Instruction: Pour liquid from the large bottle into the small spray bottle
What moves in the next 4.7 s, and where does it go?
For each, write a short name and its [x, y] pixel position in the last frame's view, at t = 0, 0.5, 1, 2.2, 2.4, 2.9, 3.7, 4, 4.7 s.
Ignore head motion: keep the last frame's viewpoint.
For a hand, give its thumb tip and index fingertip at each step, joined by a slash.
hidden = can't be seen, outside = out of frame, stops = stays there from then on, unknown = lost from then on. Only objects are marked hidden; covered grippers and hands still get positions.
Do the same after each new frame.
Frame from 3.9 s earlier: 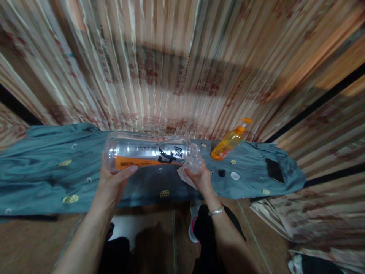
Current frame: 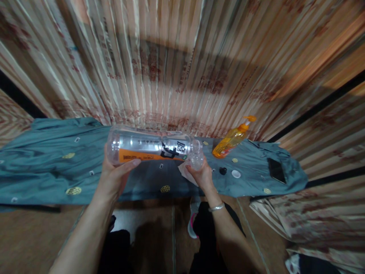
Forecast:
left hand: [141, 160]/[122, 138] [141, 161]/[121, 139] [141, 161]/[121, 138] [141, 160]/[121, 136] [141, 160]/[121, 136] [141, 160]/[122, 137] [141, 159]/[119, 132] [140, 158]/[121, 133] [136, 158]/[108, 131]

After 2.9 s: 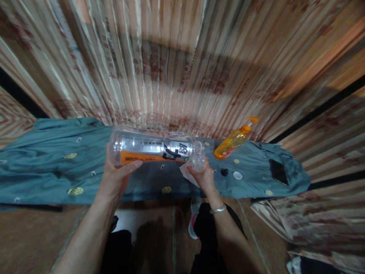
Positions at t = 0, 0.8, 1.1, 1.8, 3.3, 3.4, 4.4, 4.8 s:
left hand: [143, 161]/[124, 138] [143, 161]/[121, 133] [142, 159]/[123, 134] [138, 160]/[110, 132] [142, 159]/[116, 131] [142, 160]/[115, 131] [142, 159]/[122, 132] [141, 158]/[121, 132]

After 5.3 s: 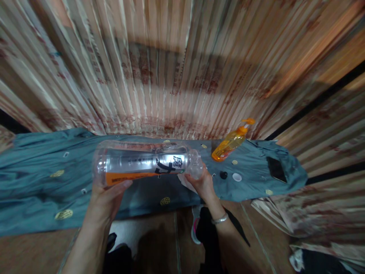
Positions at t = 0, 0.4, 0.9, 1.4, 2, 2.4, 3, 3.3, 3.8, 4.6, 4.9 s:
large clear bottle with silver and orange label: [143, 161] [142, 160] [142, 160] [143, 162] [142, 161] [142, 162] [142, 159] [142, 160] [144, 161] [149, 157] [149, 157]
left hand: [134, 178]/[108, 148] [133, 176]/[111, 150] [132, 174]/[125, 155] [138, 174]/[135, 157] [151, 172]/[145, 155] [159, 172]/[149, 154] [159, 171]/[151, 154] [158, 171]/[149, 155] [158, 171]/[150, 163] [160, 167]/[151, 159] [160, 166]/[151, 154]

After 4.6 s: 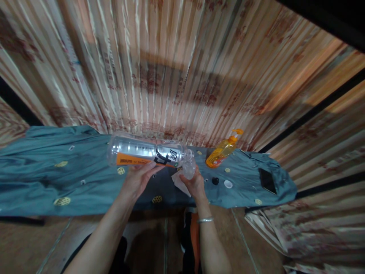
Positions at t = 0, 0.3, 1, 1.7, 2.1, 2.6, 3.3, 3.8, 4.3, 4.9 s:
left hand: [156, 162]/[149, 154] [156, 161]/[149, 150] [155, 161]/[150, 152] [156, 160]/[150, 149] [157, 160]/[151, 148] [157, 160]/[149, 147] [156, 160]/[149, 147] [156, 160]/[148, 148] stops

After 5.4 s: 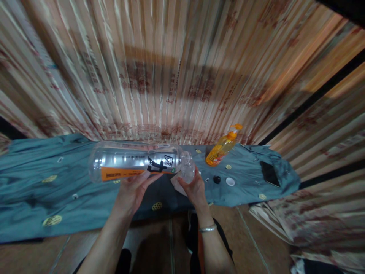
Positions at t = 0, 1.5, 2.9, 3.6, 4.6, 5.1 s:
left hand: [150, 169]/[142, 155] [149, 172]/[140, 159] [148, 172]/[138, 161] [148, 171]/[140, 159] [148, 172]/[139, 158] [147, 173]/[139, 163]

